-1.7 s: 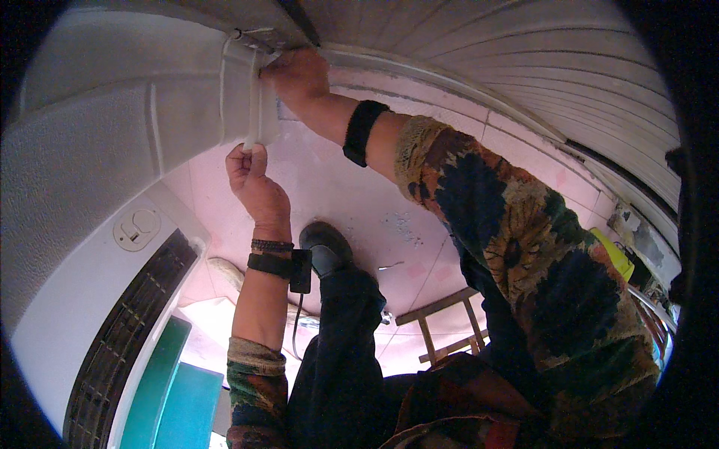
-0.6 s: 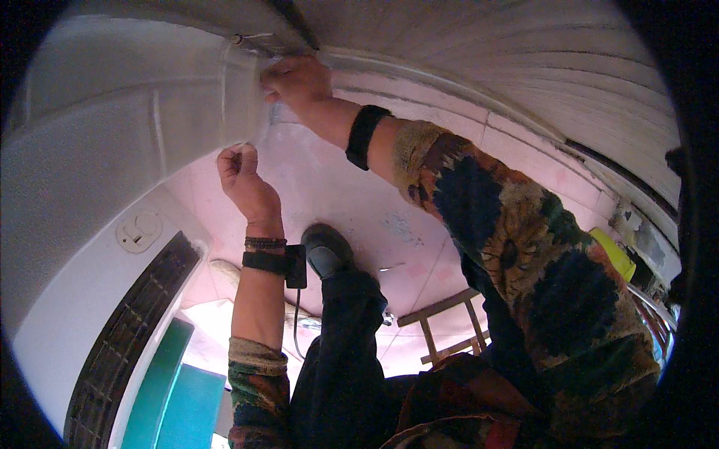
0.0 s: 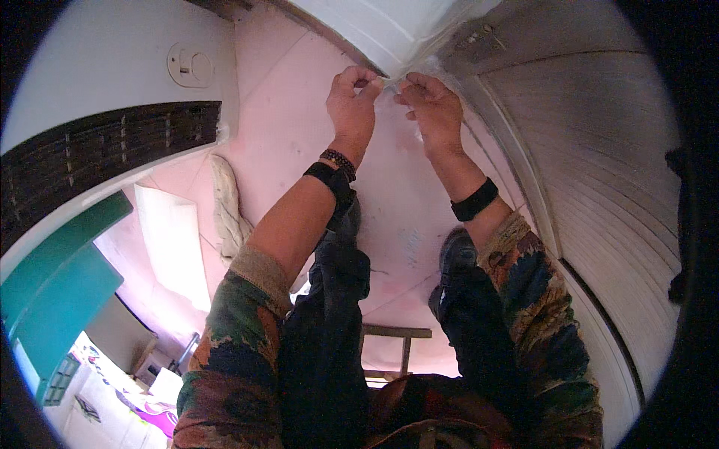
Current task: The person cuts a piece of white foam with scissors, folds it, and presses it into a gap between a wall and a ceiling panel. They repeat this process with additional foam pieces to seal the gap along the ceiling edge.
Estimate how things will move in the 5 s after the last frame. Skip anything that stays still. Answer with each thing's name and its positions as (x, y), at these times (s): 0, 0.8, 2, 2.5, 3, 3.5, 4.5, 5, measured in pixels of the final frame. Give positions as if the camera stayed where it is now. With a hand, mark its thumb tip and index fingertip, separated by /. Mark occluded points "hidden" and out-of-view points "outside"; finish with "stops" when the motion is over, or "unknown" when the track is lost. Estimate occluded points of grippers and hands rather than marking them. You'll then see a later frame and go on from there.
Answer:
left hand: (377, 84)/(372, 79) (363, 84)/(360, 80) (364, 86)/(360, 81) (363, 88)/(357, 82) (363, 86)/(361, 73) stops
right hand: (404, 86)/(406, 77) (410, 72)/(399, 71) (454, 49)/(432, 42) (440, 43)/(421, 46) (438, 52)/(419, 48) (439, 53)/(422, 45) (410, 57)/(417, 54) (439, 56)/(409, 50)

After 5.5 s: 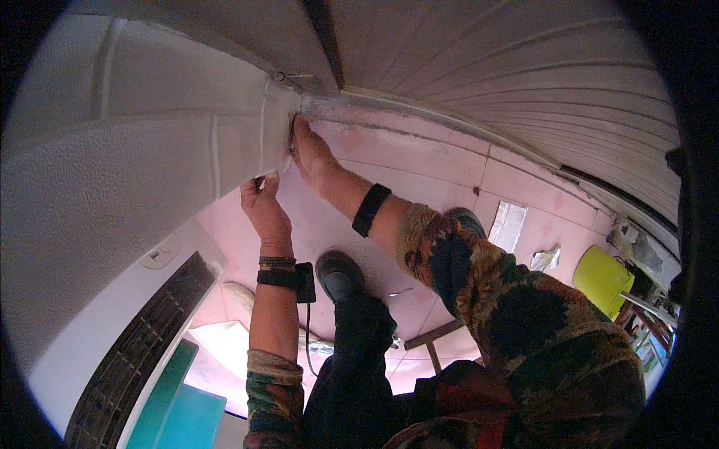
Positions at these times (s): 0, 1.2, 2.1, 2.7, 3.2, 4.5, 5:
strip of clear tape: (284, 153) (280, 162) (284, 155) (281, 161) (286, 158) (298, 158) (290, 155)
left hand: (272, 172)/(266, 168) (274, 173)/(267, 173) (278, 164)/(272, 163) (260, 163)/(255, 166) (295, 179)/(283, 160) (318, 186)/(298, 163) (299, 172)/(297, 150)
right hand: (297, 113)/(277, 116) (282, 168)/(283, 139) (276, 166)/(298, 143) (279, 156)/(310, 141) (291, 157)/(297, 149) (304, 150)/(312, 142) (310, 150)/(311, 145)

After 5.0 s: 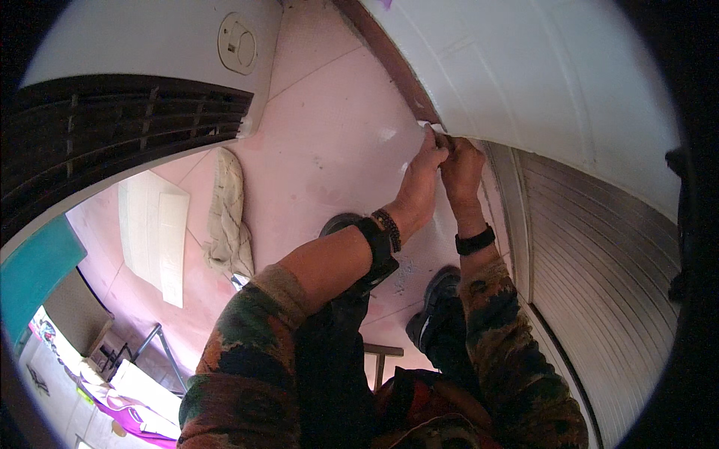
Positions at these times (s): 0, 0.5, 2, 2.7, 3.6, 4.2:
left hand: (443, 151)/(450, 135) (433, 125)/(443, 126) (424, 129)/(435, 124) (437, 126)/(420, 117) (436, 121)/(437, 118) (435, 119)/(436, 114)
right hand: (440, 140)/(440, 137) (441, 147)/(445, 139) (429, 128)/(449, 142) (526, 166)/(531, 173) (537, 140)/(546, 165) (541, 145)/(553, 161)

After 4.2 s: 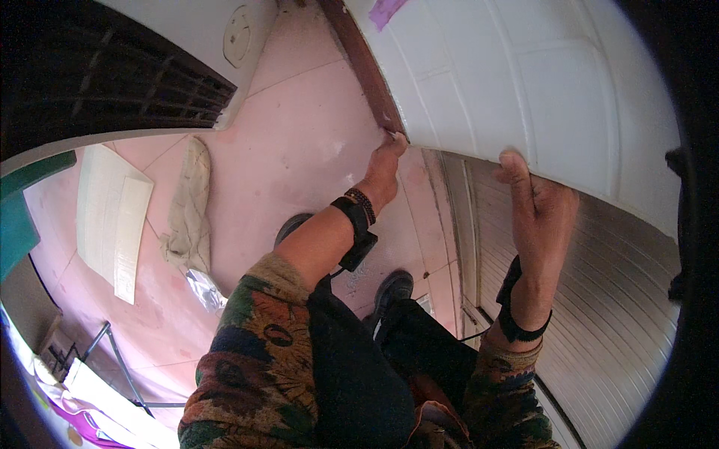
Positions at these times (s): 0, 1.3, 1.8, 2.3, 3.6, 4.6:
left hand: (401, 132)/(401, 128) (391, 131)/(389, 128) (396, 132)/(397, 127) (389, 127)/(386, 127) (388, 134)/(393, 130) (356, 122)/(355, 123)
right hand: (502, 158)/(510, 173) (498, 157)/(503, 170) (498, 156)/(501, 176) (500, 150)/(504, 176) (494, 150)/(497, 167) (502, 188)/(498, 181)

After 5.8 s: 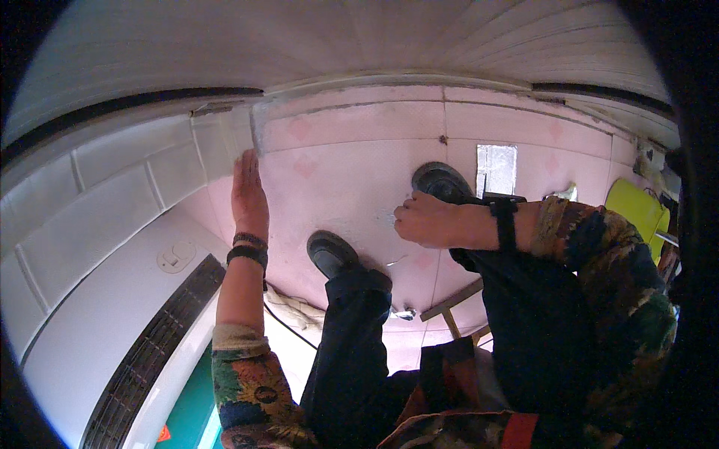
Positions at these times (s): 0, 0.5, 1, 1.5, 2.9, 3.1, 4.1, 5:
left hand: (250, 182)/(251, 155) (281, 180)/(266, 163) (261, 184)/(239, 160) (257, 187)/(241, 162) (252, 191)/(238, 168) (254, 190)/(239, 164) (250, 190)/(239, 170) (250, 193)/(239, 170)
right hand: (411, 231)/(412, 226) (276, 162)/(267, 153) (241, 174)/(235, 149) (243, 174)/(238, 165) (239, 156)/(233, 146) (237, 160)/(229, 149) (229, 135)/(228, 118) (236, 127)/(232, 127)

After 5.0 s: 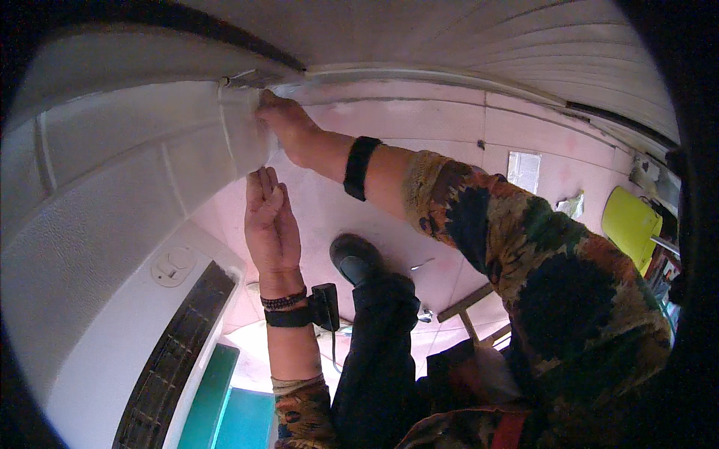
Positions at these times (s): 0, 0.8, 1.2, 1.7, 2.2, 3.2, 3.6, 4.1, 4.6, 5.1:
strip of clear tape: (266, 130) (267, 129) (269, 130) (268, 131) (268, 129) (259, 130) (258, 129) (257, 104) stops
right hand: (257, 110)/(251, 111) (277, 115)/(272, 111) (274, 120)/(263, 115) (270, 149)/(253, 143) (270, 162)/(252, 151) (262, 136)/(248, 98) (257, 130)/(244, 97) (238, 136)/(223, 87) (221, 142)/(210, 88) (216, 144)/(194, 98)

